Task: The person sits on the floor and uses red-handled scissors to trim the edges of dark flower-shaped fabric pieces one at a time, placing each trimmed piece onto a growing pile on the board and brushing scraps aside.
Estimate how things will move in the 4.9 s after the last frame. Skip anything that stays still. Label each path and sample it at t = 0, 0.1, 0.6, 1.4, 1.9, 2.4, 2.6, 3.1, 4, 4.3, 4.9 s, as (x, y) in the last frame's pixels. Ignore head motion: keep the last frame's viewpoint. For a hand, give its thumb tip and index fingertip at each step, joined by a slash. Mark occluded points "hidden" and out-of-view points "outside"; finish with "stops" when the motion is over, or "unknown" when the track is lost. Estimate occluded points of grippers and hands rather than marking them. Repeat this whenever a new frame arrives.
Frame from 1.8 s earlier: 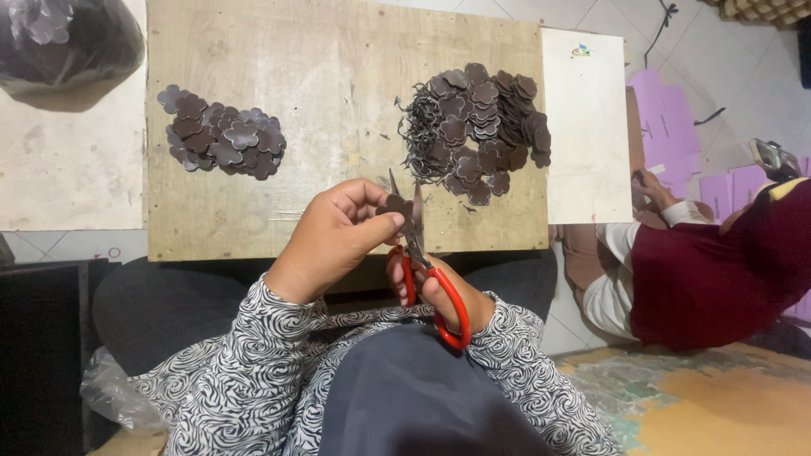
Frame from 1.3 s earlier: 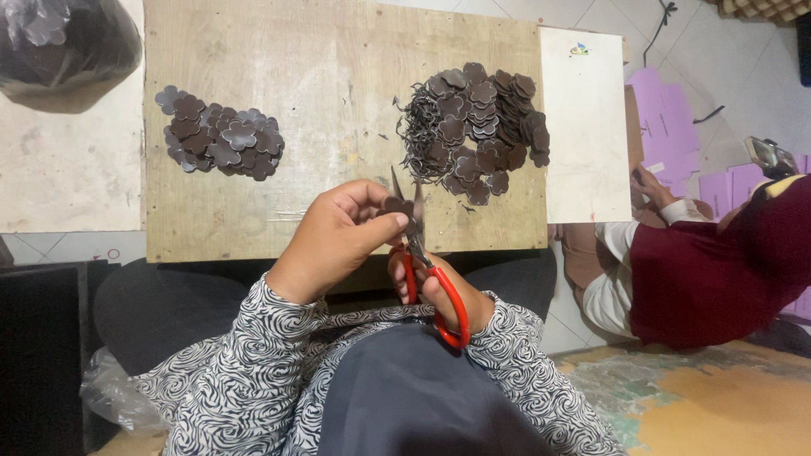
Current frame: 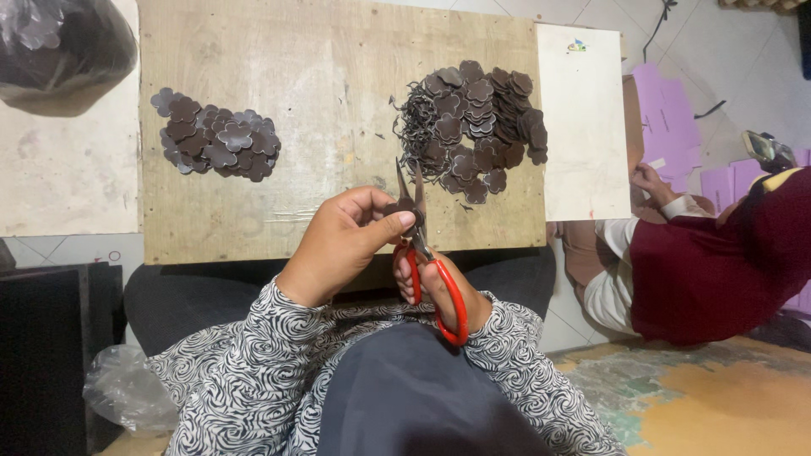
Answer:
red-handled scissors: (419, 250) (409, 258) (400, 265) (412, 235) (409, 234) (411, 229) (414, 229) (417, 227) (419, 202) (423, 180) (364, 149)
dark flower-shaped fabric piece: (404, 212) (394, 220) (383, 225) (389, 203) (388, 205) (394, 200) (399, 204) (405, 206) (373, 169) hidden hidden
left hand: (397, 222)/(395, 225) (398, 220)/(396, 223) (382, 233)/(384, 231) (390, 209)/(375, 194) (390, 211)/(371, 196) (397, 205)/(389, 198) (401, 207)/(397, 205) (402, 203)/(402, 204) (367, 173)/(370, 166) (312, 142)/(271, 117) (442, 204)/(435, 197)
right hand: (419, 272)/(396, 284) (427, 261)/(404, 278) (410, 288)/(388, 295) (417, 258)/(401, 260) (414, 254)/(404, 254) (419, 251)/(401, 251) (427, 247)/(401, 247) (430, 243)/(394, 242) (405, 216)/(417, 210) (414, 196)/(435, 178) (384, 171)/(389, 144)

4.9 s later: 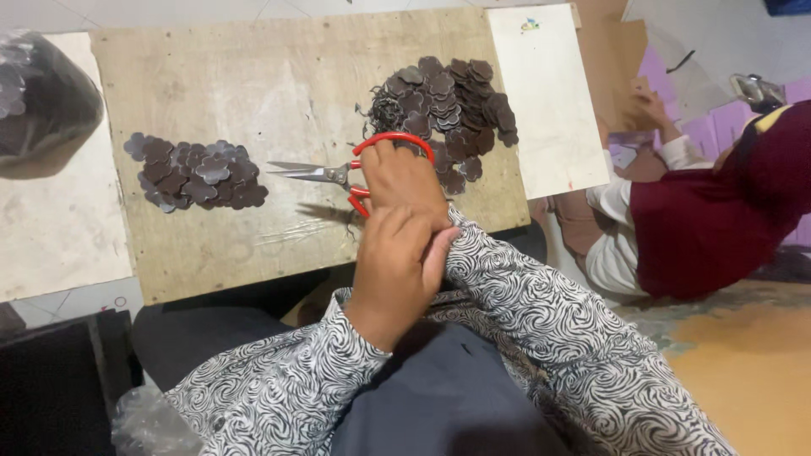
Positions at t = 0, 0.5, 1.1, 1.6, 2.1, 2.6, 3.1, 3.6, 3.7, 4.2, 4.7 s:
red-handled scissors: (350, 176) (323, 177) (409, 159) (505, 174) (498, 169) (487, 164) (437, 162) (404, 216) (401, 230) stops
dark flower-shaped fabric piece: hidden hidden hidden hidden hidden (418, 153) (384, 189) (347, 184) (351, 181) (373, 178) (371, 179)
left hand: (454, 234)/(445, 227) (488, 312)/(493, 291) (384, 225)/(346, 186) (425, 202)/(358, 148) (420, 140)/(404, 120) (406, 168)/(407, 172) (374, 204)/(371, 164) (339, 193)/(323, 173) (345, 186)/(328, 173) (367, 183)/(353, 183) (367, 184)/(353, 190)
right hand: (376, 196)/(376, 166) (350, 184)/(345, 163) (397, 171)/(416, 152) (498, 177)/(484, 184) (494, 176)/(476, 185) (473, 170)/(460, 181) (395, 196)/(412, 173) (396, 263)/(386, 223) (395, 279)/(378, 237) (409, 253)/(379, 233) (412, 256)/(373, 235)

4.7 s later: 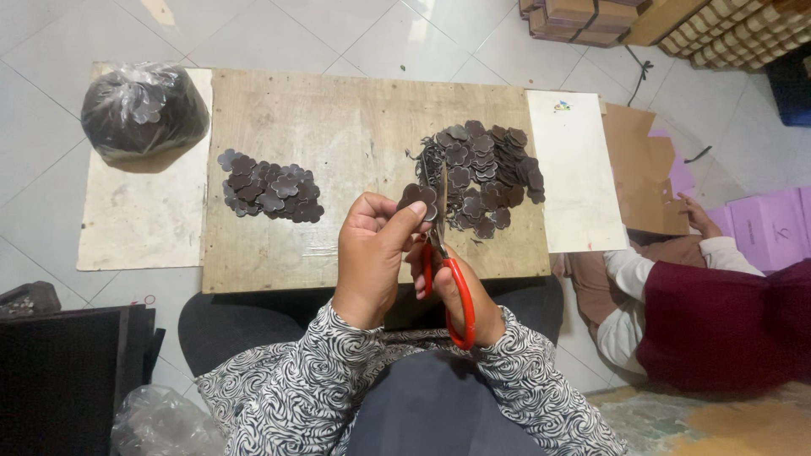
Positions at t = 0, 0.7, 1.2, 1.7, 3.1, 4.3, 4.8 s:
red-handled scissors: (438, 248) (436, 251) (435, 253) (435, 251) (430, 259) stops
dark flower-shaped fabric piece: (418, 204) (416, 214) (415, 214) (412, 215) (398, 212) (398, 218) (405, 210)
left hand: (415, 208)/(402, 212) (416, 215)/(412, 212) (416, 214)/(409, 215) (413, 213)/(406, 211) (402, 210)/(400, 198) (406, 223)/(390, 194) (406, 217)/(407, 217)
right hand: (447, 273)/(410, 256) (453, 278)/(407, 263) (443, 274)/(414, 274) (440, 271)/(421, 282) (432, 275)/(426, 292) stops

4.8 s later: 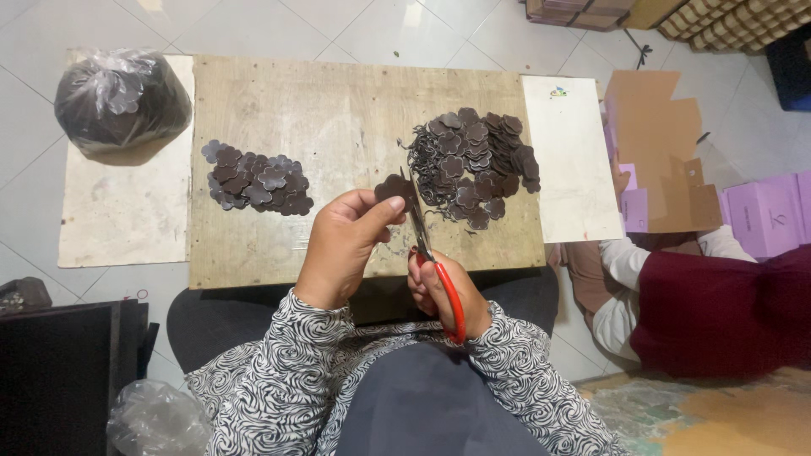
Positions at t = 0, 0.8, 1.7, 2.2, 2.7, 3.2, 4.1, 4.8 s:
dark flower-shaped fabric piece: (395, 195) (397, 200) (400, 208) (400, 210) (406, 218) (412, 223) (414, 220) (406, 220)
left hand: (396, 202)/(397, 203) (398, 207)/(396, 210) (399, 216)/(399, 215) (397, 210)/(397, 206) (406, 219)/(410, 219) (410, 224)/(413, 228) (415, 223)/(411, 231) (405, 220)/(404, 228)
right hand: (428, 264)/(420, 282) (426, 264)/(418, 281) (423, 273)/(410, 282) (424, 277)/(410, 285) (440, 279)/(404, 287) (441, 273)/(410, 285) (432, 268)/(413, 280) (429, 269)/(418, 286)

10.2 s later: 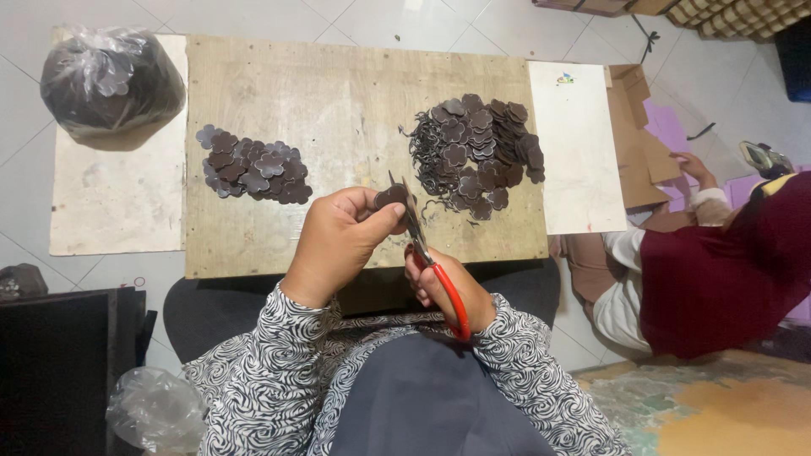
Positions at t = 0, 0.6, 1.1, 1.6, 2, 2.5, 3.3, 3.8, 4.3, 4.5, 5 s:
dark flower-shaped fabric piece: (393, 205) (392, 204) (400, 208) (405, 210) (406, 212) (410, 212) (407, 209) (408, 210) (394, 207) (391, 207) (386, 206)
right hand: (425, 272)/(416, 282) (423, 270)/(416, 284) (435, 274)/(412, 287) (441, 273)/(417, 287) (437, 268)/(414, 278) (435, 264)/(419, 276) (433, 262)/(421, 279) (431, 260)/(419, 280) (425, 262)/(421, 285) (425, 263)/(421, 285) (418, 263)/(415, 285)

